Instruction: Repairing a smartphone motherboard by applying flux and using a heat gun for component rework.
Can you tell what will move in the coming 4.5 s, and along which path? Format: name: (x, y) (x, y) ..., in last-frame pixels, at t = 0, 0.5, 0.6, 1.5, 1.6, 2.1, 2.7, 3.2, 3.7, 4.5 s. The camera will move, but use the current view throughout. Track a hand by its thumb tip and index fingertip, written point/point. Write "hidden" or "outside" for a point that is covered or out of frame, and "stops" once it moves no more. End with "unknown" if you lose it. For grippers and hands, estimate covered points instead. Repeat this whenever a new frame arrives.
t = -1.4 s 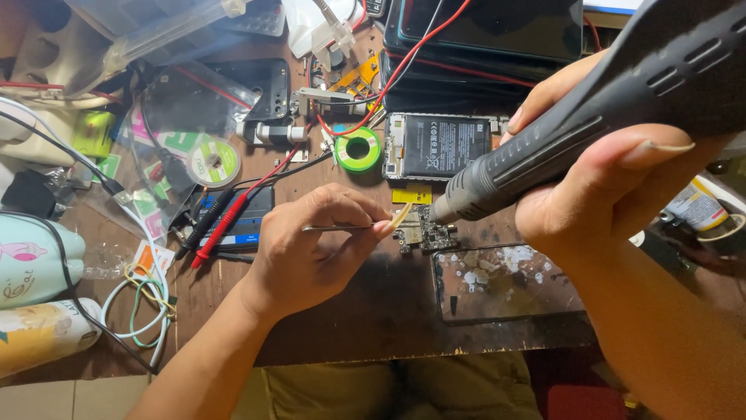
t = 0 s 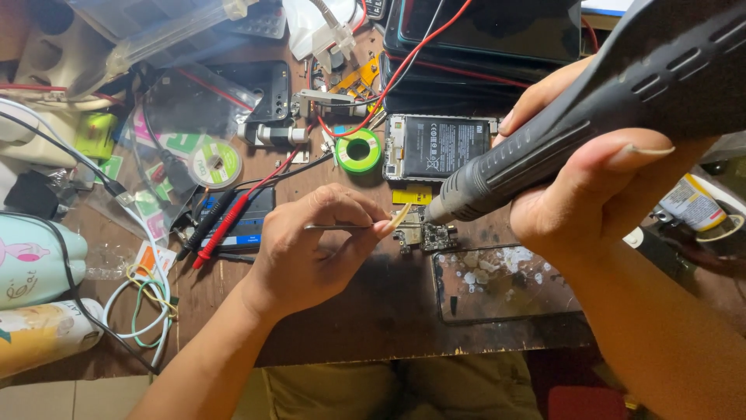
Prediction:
right hand: (619, 144)/(674, 49) (634, 148)/(588, 90) (627, 150)/(664, 57) (632, 145)/(677, 51) (620, 150)/(650, 63) (625, 150)/(660, 57) (616, 141)/(654, 47) (610, 144)/(655, 51) (617, 145)/(679, 58) (632, 132)/(687, 44)

